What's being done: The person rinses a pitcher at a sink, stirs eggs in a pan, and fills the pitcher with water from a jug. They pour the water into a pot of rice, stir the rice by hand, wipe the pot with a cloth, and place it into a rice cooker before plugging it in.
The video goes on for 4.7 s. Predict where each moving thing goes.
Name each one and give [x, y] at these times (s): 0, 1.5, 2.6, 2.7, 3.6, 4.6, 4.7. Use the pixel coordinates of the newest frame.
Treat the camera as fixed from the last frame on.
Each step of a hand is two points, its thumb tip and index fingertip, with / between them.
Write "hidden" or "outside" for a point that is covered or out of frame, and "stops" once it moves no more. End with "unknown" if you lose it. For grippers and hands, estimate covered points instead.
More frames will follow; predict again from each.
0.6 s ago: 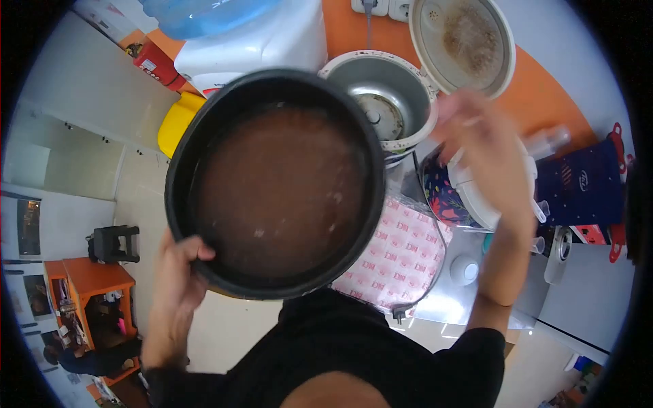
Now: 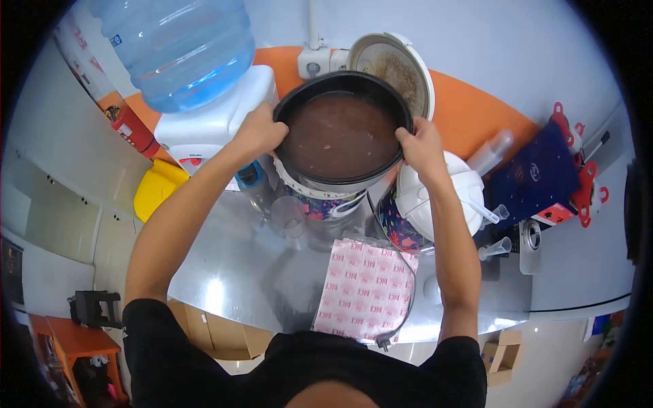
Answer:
black inner pot of rice: [343, 129] [326, 155] hidden hidden hidden hidden hidden
white hinged rice cooker lid: [393, 69] [383, 87] [321, 150] stops
gray power plug with cord: hidden hidden [425, 159] [426, 158] [421, 144] [414, 120] [400, 95]
left hand: [279, 123]/[276, 112] [284, 137]/[281, 134] [301, 139]/[295, 129] [300, 144]/[296, 135] [404, 130]/[403, 124] [410, 128]/[404, 118] [402, 108]/[393, 100]
right hand: [398, 130]/[400, 134] [405, 72]/[422, 56] [432, 173]/[435, 170] [428, 168]/[430, 166] [421, 151]/[418, 142] [426, 119]/[412, 125] [428, 127]/[414, 134]

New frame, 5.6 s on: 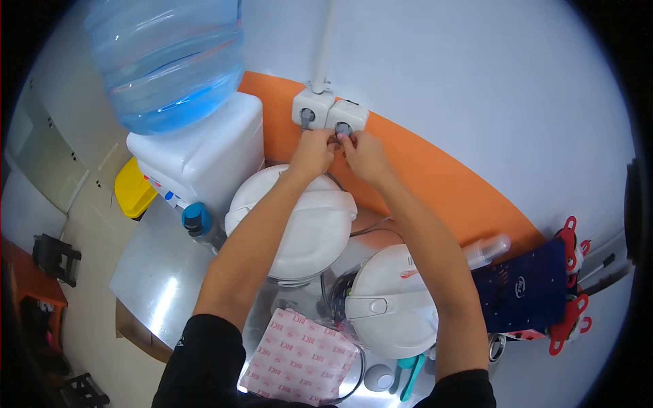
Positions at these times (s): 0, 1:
gray power plug with cord: [344, 130] [330, 145]
left hand: [333, 144]/[336, 134] [188, 301]/[197, 302]
right hand: [339, 137]/[348, 146] [294, 274]/[296, 270]

